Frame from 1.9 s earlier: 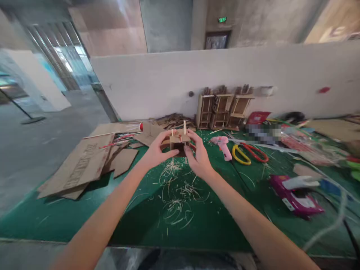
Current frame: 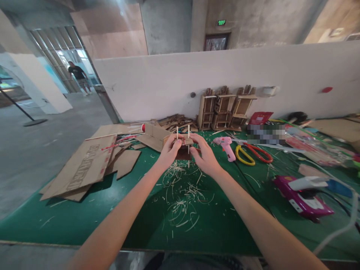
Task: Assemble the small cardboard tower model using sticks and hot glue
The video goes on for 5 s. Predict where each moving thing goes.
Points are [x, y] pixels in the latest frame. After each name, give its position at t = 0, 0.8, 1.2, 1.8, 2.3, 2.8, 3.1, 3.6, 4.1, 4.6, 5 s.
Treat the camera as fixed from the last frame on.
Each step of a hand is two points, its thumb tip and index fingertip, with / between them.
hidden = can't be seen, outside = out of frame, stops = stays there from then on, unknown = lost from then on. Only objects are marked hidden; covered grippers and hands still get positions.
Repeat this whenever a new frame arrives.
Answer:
small cardboard box with protruding sticks: [183, 147] [176, 145] [179, 146] [183, 145] [180, 143] [176, 153] [178, 161] stops
right hand: [192, 148]/[187, 137] [185, 159]/[182, 157] [183, 159]/[185, 161] [186, 156]/[184, 157] [183, 155]/[189, 149] [184, 163]/[187, 154] [185, 172]/[188, 165] [185, 173]/[188, 166] [196, 151]/[197, 152] [187, 144]/[187, 141] [201, 144]/[201, 144]

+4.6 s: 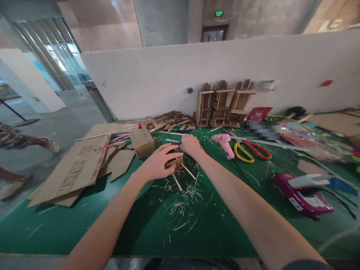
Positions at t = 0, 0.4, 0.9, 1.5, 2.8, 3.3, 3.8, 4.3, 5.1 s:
small cardboard box with protruding sticks: [174, 162] [174, 161] [168, 160] stops
slim metal utility knife: [175, 142] [181, 144] [188, 147] [198, 152] stops
left hand: [173, 164]/[183, 156] [180, 161]/[181, 154] [172, 157]/[175, 152] [170, 153]/[173, 153] [173, 158]/[176, 155] [171, 157]/[173, 152] [168, 156]/[171, 157] stops
right hand: [184, 142]/[184, 139] [198, 143]/[198, 142] [209, 158]/[204, 155] [201, 159]/[201, 158] unknown

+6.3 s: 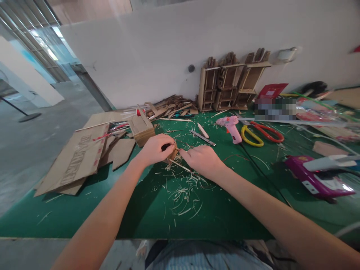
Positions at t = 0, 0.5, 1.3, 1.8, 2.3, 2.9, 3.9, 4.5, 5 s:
thin wooden stick: hidden hidden hidden hidden hidden hidden hidden [192, 141] [201, 135]
left hand: [174, 145]/[174, 150] [173, 146]/[174, 150] [173, 146]/[175, 150] [173, 146]/[174, 149] [172, 146]/[174, 150] [173, 146]/[173, 149] [177, 161]/[177, 152] [177, 159]/[178, 147] [177, 161]/[180, 136]
right hand: [191, 154]/[185, 154] [184, 150]/[183, 150] [182, 148]/[181, 150] [192, 151]/[187, 153] [183, 150]/[182, 147] [204, 144]/[202, 143] [170, 167]/[180, 153] [198, 141]/[198, 144] unknown

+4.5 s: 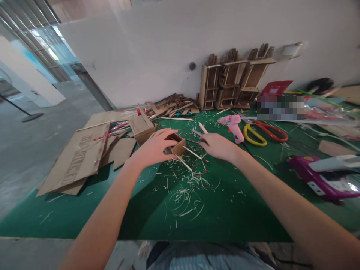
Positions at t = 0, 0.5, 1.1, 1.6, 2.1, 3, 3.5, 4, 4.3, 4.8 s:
thin wooden stick: [193, 141] [202, 135] [215, 127] [195, 136] [186, 154] [182, 159] [182, 159] hidden hidden hidden
left hand: [178, 159]/[179, 147] [178, 161]/[181, 136] [179, 178]/[184, 163] unknown

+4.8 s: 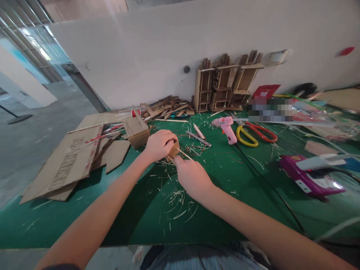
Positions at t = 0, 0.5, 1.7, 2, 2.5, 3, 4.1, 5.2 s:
small cardboard box with protruding sticks: [172, 147] [172, 147] [171, 147] [170, 146] [172, 147] [172, 148] [166, 145] [179, 139]
left hand: [173, 139]/[178, 143] [174, 139]/[177, 143] [173, 139]/[175, 144] [174, 139]/[176, 143] [171, 137]/[175, 142] [172, 139]/[175, 142] [154, 124]/[155, 123] [177, 156]/[162, 129]
right hand: [182, 165]/[178, 165] [176, 162]/[173, 161] [180, 168]/[173, 161] [200, 166]/[191, 162] [175, 162]/[179, 144] [175, 157]/[178, 143] [180, 153]/[179, 151] [193, 148]/[191, 133]

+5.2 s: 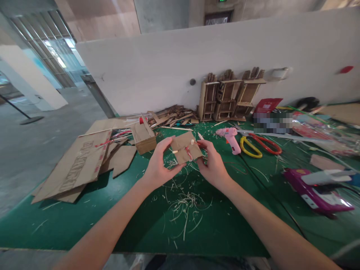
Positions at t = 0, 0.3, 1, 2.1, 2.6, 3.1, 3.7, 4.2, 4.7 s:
small cardboard box with protruding sticks: [186, 148] [184, 149] [181, 148] [179, 154] stops
left hand: [183, 164]/[172, 139] [175, 159]/[176, 140] [168, 156]/[179, 144] [183, 149]/[189, 148] [182, 146]/[185, 150] stops
right hand: [199, 157]/[197, 143] [197, 159]/[196, 141] [197, 156]/[191, 152] [205, 157]/[202, 157] [205, 170]/[197, 164] [204, 172]/[191, 161] [200, 171]/[190, 161] [197, 172]/[188, 161] [193, 159]/[188, 160]

